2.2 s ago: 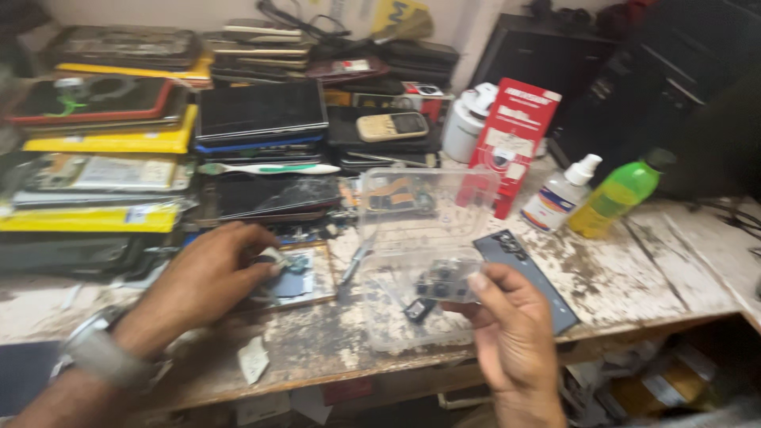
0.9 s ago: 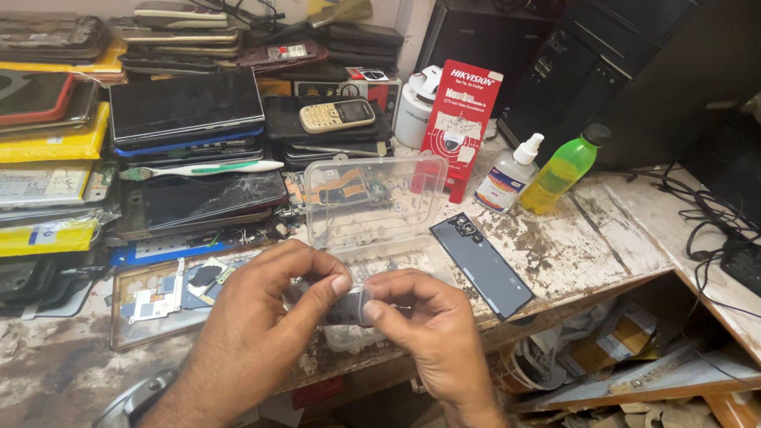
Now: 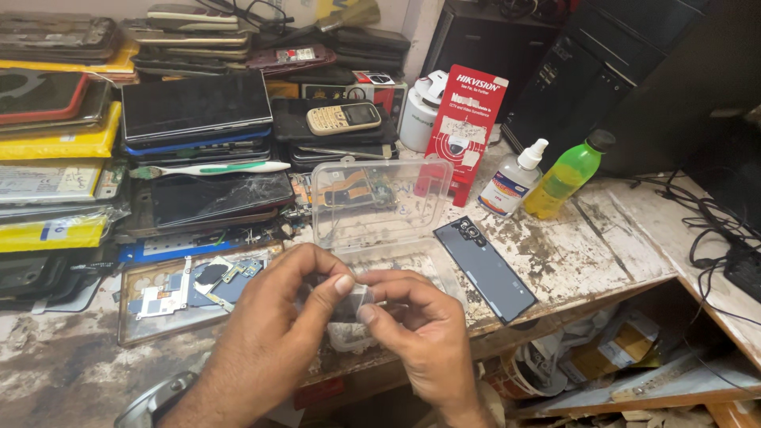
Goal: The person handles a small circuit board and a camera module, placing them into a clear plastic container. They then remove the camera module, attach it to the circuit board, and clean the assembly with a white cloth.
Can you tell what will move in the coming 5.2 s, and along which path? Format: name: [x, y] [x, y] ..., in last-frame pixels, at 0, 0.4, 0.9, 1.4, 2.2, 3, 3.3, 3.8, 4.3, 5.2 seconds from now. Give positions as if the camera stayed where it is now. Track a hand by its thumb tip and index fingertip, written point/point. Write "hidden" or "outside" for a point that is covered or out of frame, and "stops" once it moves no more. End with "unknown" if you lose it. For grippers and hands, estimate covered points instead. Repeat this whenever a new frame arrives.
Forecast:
multi-lens phone camera module: [345, 309] [359, 306] [365, 289] [356, 283] [355, 329] [348, 342] [355, 329] [360, 324] [362, 308] [483, 279]
small clear zip bag: [345, 302] [354, 296] [362, 287] [355, 278] [326, 323] [308, 343] [297, 337] [289, 343] [281, 339] [381, 276]
left hand: [342, 281]/[338, 280] [340, 287]/[349, 273] [318, 273]/[322, 280] [335, 303]/[329, 274] [298, 353]/[292, 327] [311, 318]/[318, 317] [299, 314]/[305, 317] [292, 322]/[293, 317] [287, 315]/[291, 313] [394, 257]/[361, 254]
right hand: [368, 312]/[369, 301] [387, 308]/[389, 297] [403, 293]/[397, 279] [398, 281]/[390, 276] [379, 331]/[387, 304] [368, 341]/[374, 317] [374, 338]/[383, 316] [377, 328]/[383, 306] [386, 309]/[386, 290] [508, 292]/[513, 273]

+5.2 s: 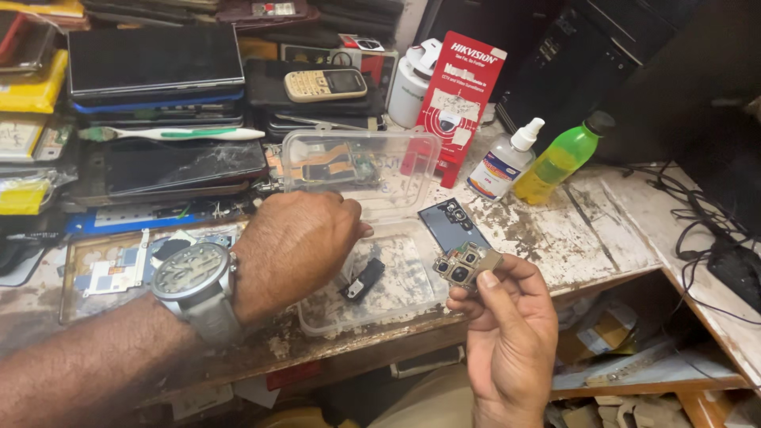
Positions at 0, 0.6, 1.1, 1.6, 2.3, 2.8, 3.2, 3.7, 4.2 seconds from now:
multi-lens phone camera module: [465, 264] [445, 268] [452, 260] [437, 268] [426, 273] [423, 272] [430, 264] [379, 277] [317, 309]
small clear zip bag: [352, 256] [217, 333] [168, 328] stops
small blue-green circuit board: [182, 249] [182, 249] [182, 249] [190, 243] [194, 242] [173, 220] [143, 241] [214, 298] [250, 317]
left hand: [372, 237]/[337, 232] [240, 300]/[229, 287] [167, 254]/[143, 225] [183, 246]/[182, 221] [193, 252]/[186, 216] [178, 237]/[173, 217] [150, 247]/[151, 233] [210, 305]/[215, 286] [243, 329]/[251, 301]
right hand: [490, 278]/[496, 259] [471, 279]/[473, 255] [475, 270]/[479, 248] [459, 277]/[462, 256] [449, 283]/[452, 261] [445, 282]/[438, 262] [448, 273]/[437, 254] [397, 298]/[395, 270] [332, 320]/[342, 292]

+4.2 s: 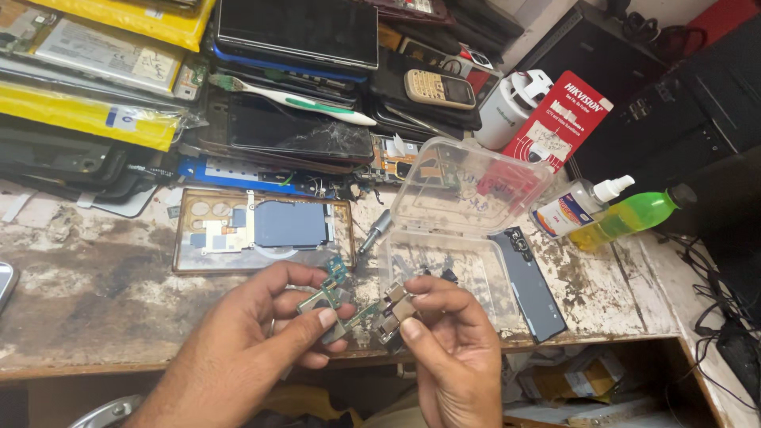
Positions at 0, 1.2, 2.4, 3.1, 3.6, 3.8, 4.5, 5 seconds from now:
multi-lens phone camera module: [395, 311] [389, 298] [383, 292] [391, 318] [381, 327] [359, 307] [356, 284] [359, 297]
small blue-green circuit board: [337, 306] [358, 302] [360, 301] [372, 326] [371, 327] [377, 301] [373, 281] [378, 295]
left hand: [326, 314]/[328, 286] [352, 327]/[357, 288] [357, 316]/[362, 289] [365, 352]/[368, 313] [364, 352]/[363, 320] [354, 331]/[358, 304] [349, 311]/[345, 278] [353, 321]/[352, 294]
right hand: [409, 326]/[423, 301] [411, 306]/[427, 274] [400, 302]/[412, 271] [399, 318]/[408, 275] [398, 315]/[419, 281] [400, 286]/[413, 259] [401, 279]/[407, 246] [395, 292]/[407, 250]

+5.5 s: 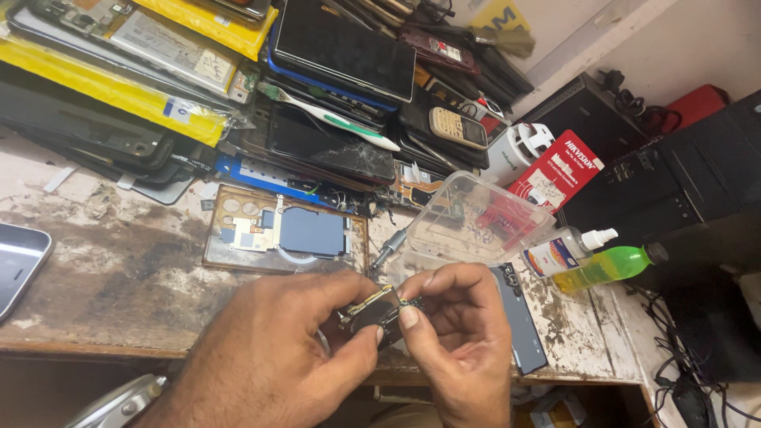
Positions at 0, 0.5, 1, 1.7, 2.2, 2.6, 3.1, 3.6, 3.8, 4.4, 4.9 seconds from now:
multi-lens phone camera module: [375, 313] [374, 309] [374, 303] [389, 293] [381, 295] [381, 295] [380, 294] [372, 303] [378, 293] [375, 301] [367, 290]
small blue-green circuit board: [390, 316] [386, 320] [384, 320] [385, 309] [370, 310] [364, 308] [365, 308] [358, 317] [364, 308] [362, 318] [357, 308]
left hand: [373, 337]/[369, 301] [370, 334]/[366, 305] [367, 331]/[361, 302] [375, 322]/[360, 316] [364, 303]/[361, 291] [334, 297]/[350, 290] [348, 309]/[345, 304] [338, 311]/[330, 315] [342, 307]/[341, 296] [343, 311]/[346, 293] [337, 298]/[336, 285]
right hand: [406, 313]/[432, 283] [398, 318]/[422, 276] [400, 310]/[429, 283] [412, 304]/[443, 279] [399, 306]/[411, 268] [398, 302]/[405, 270] [392, 308]/[405, 271] [385, 317]/[402, 278] [391, 309]/[407, 269] [379, 322]/[388, 307] [378, 319]/[385, 299]

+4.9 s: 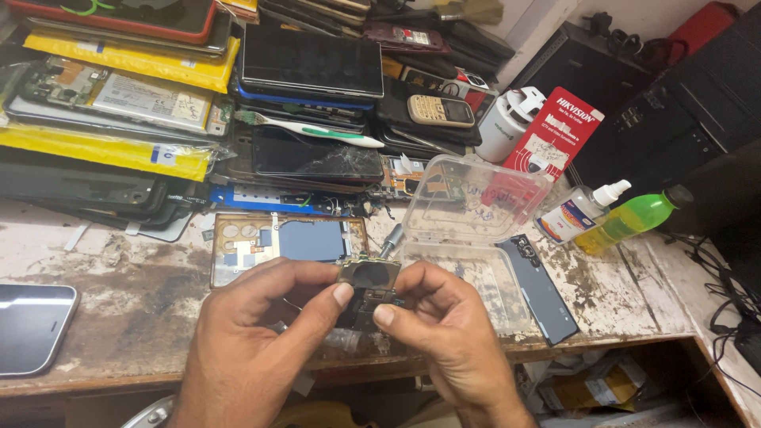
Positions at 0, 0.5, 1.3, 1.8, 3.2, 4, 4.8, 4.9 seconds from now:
multi-lens phone camera module: [370, 287] [373, 291] [368, 290] [350, 283] [365, 272] [382, 263] [377, 271] [376, 271]
small blue-green circuit board: [363, 306] [366, 310] [373, 306] [362, 298] [366, 290] [375, 281] [370, 289] [368, 288]
left hand: [341, 299]/[339, 288] [344, 300]/[348, 288] [365, 317]/[361, 287] [347, 300]/[343, 282] [357, 294]/[363, 275] [358, 301]/[361, 275] [336, 286]/[332, 272] [335, 287]/[330, 273]
right hand: [385, 312]/[390, 293] [390, 307]/[402, 302] [397, 300]/[390, 293] [404, 299]/[393, 276] [398, 289]/[391, 274] [411, 285]/[403, 271] [402, 293]/[397, 276] [400, 294]/[396, 277]

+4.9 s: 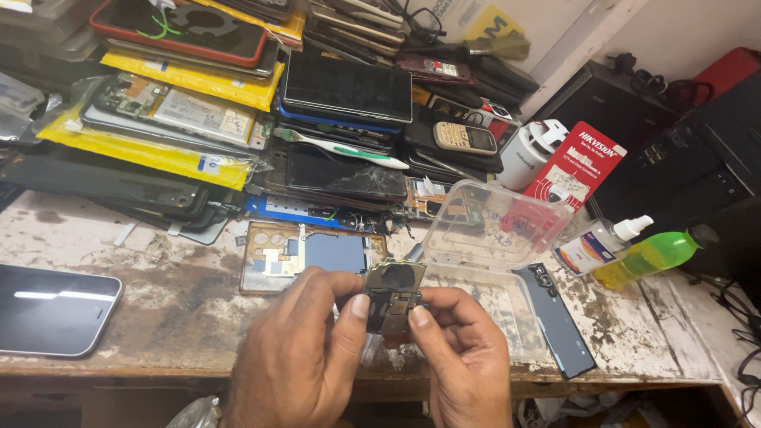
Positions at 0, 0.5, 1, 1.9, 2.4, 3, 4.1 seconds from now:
multi-lens phone camera module: [396, 289] [387, 291] [399, 272] [390, 265] [392, 266] [395, 270] [383, 271]
small blue-green circuit board: [388, 306] [380, 307] [391, 290] [382, 296] [385, 298] [389, 303] [376, 301]
left hand: [358, 301]/[353, 287] [351, 293]/[346, 289] [345, 302]/[385, 254] [366, 292]/[374, 281] [367, 296]/[381, 287] [368, 300]/[381, 294] [356, 304]/[369, 290]
right hand: [417, 314]/[414, 297] [408, 320]/[407, 302] [428, 295]/[413, 285] [409, 302]/[401, 291] [417, 302]/[407, 295] [422, 306]/[411, 301] [404, 304]/[396, 297]

